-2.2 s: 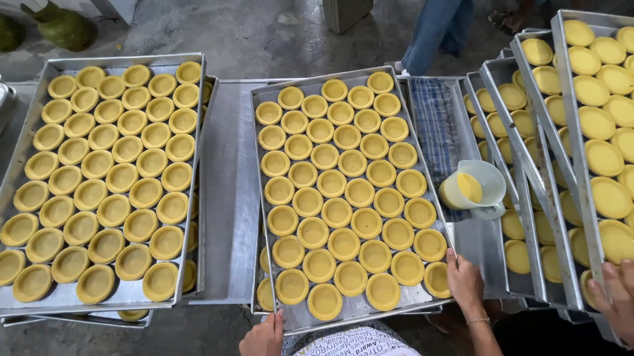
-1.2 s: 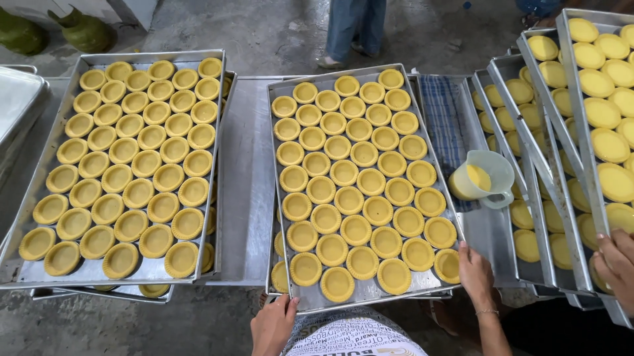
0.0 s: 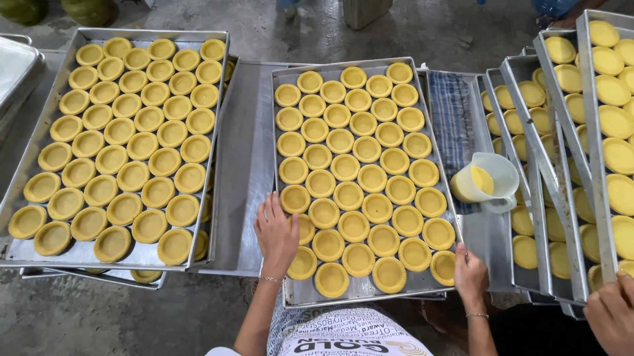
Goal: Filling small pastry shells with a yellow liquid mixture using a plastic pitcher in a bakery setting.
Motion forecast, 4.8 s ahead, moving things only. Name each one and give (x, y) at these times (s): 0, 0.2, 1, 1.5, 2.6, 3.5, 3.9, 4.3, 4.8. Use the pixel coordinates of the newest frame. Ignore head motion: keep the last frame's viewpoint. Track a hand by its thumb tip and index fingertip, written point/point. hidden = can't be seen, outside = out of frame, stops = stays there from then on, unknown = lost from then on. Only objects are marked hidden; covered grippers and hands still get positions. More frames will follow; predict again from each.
left hand: (295, 213)/(275, 193) (288, 221)/(270, 203) (286, 218)/(273, 201) (285, 221)/(277, 208) (400, 255)/(400, 229) (420, 272)/(427, 234) (423, 269)/(429, 233) (424, 271)/(427, 234) (426, 247)/(428, 213)
right hand: (461, 243)/(453, 255) (461, 243)/(452, 265) (458, 243)/(454, 259) (460, 243)/(455, 260) (437, 275)/(463, 251) (443, 254)/(441, 238) (442, 254)/(441, 238) (439, 255)/(438, 239) (440, 229)/(435, 219)

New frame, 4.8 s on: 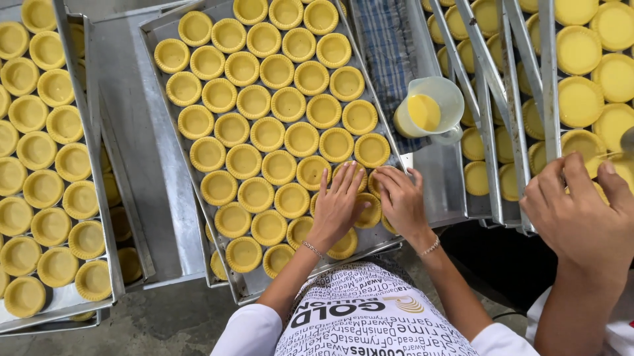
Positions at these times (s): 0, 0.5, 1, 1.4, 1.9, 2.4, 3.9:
left hand: (369, 206)/(364, 170) (349, 168)/(344, 140) (348, 168)/(346, 141) (347, 169)/(346, 141) (340, 146)/(334, 115) (333, 139)/(329, 110) (318, 106)/(317, 77)
right hand: (380, 184)/(373, 174) (367, 167)/(365, 154) (365, 167)/(361, 153) (366, 168)/(360, 157) (352, 126)/(353, 119) (354, 134)/(354, 127) (341, 99)/(337, 87)

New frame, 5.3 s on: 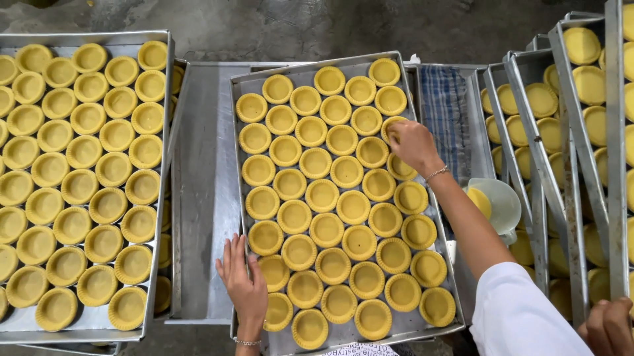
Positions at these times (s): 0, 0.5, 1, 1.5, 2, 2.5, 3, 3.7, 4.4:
left hand: (252, 257)/(244, 236) (251, 265)/(242, 245) (251, 263)/(240, 244) (249, 262)/(241, 245) (249, 262)/(241, 245) (251, 261)/(241, 244) (253, 261)/(240, 242) (385, 318)/(385, 273) (358, 316)/(353, 308)
right hand: (391, 135)/(388, 134) (389, 111)/(390, 115) (386, 112)/(392, 118) (389, 70)/(396, 62) (388, 55)/(395, 52) (393, 87)/(378, 80) (400, 104)/(389, 87) (408, 296)/(410, 273) (389, 318)/(401, 324)

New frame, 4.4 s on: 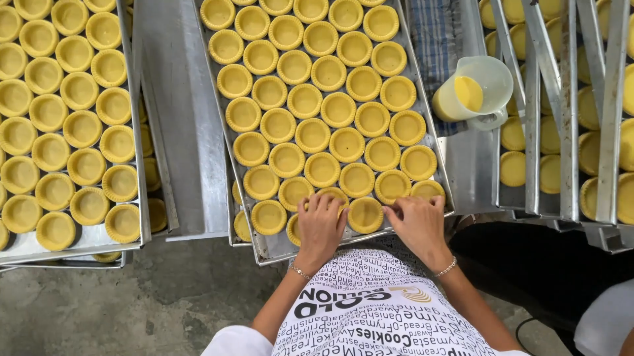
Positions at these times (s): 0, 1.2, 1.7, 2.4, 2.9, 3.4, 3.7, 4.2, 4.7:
left hand: (350, 210)/(344, 204) (336, 223)/(330, 190) (337, 226)/(333, 188) (333, 226)/(335, 189) (328, 192)/(322, 163) (334, 199)/(331, 173) (338, 199)/(329, 174) (341, 202)/(332, 174) (335, 166)/(325, 140)
right hand: (381, 210)/(393, 215) (369, 204)/(374, 197) (369, 203)/(376, 198) (369, 201)/(375, 198) (369, 190)/(373, 185) (340, 173)/(343, 171) (337, 173)/(340, 169) (339, 175)/(340, 170) (334, 143)/(335, 135)

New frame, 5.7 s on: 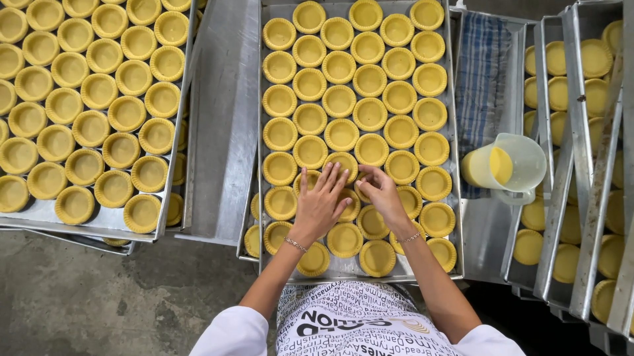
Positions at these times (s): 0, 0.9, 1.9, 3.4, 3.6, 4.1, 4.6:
round yellow pastry shell: (341, 134) (341, 134) (352, 126) (344, 135) stops
left hand: (352, 198)/(349, 171) (354, 199)/(352, 171) (346, 121)/(342, 110) (354, 112)/(356, 92) (359, 106)/(359, 98) (362, 95)/(365, 87) (379, 100)/(378, 79)
right hand: (357, 184)/(358, 168) (367, 175)/(366, 162) (365, 193)/(367, 171) (397, 218)/(396, 202) (399, 218)/(398, 203) (403, 220)/(403, 205) (398, 216)/(399, 201)

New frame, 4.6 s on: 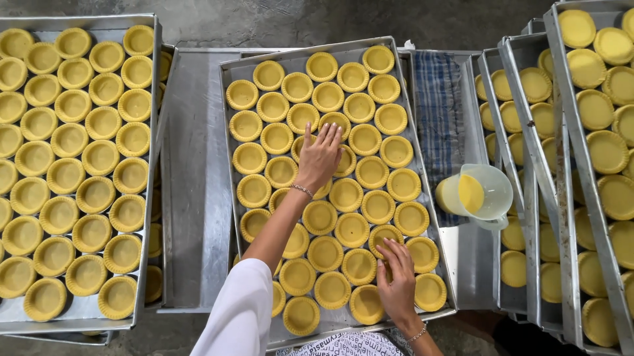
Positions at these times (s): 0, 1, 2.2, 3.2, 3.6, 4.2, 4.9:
left hand: (345, 147)/(341, 127) (345, 148)/(344, 127) (275, 252)/(264, 226) (276, 319)/(277, 302) (250, 270)/(245, 259) (251, 263)/(245, 256) (257, 259)/(251, 251)
right hand: (380, 261)/(378, 246) (348, 162)/(357, 144) (315, 245)/(315, 220) (298, 317)/(288, 295) (285, 283)/(278, 258) (288, 272)/(286, 249) (287, 270)/(288, 250)

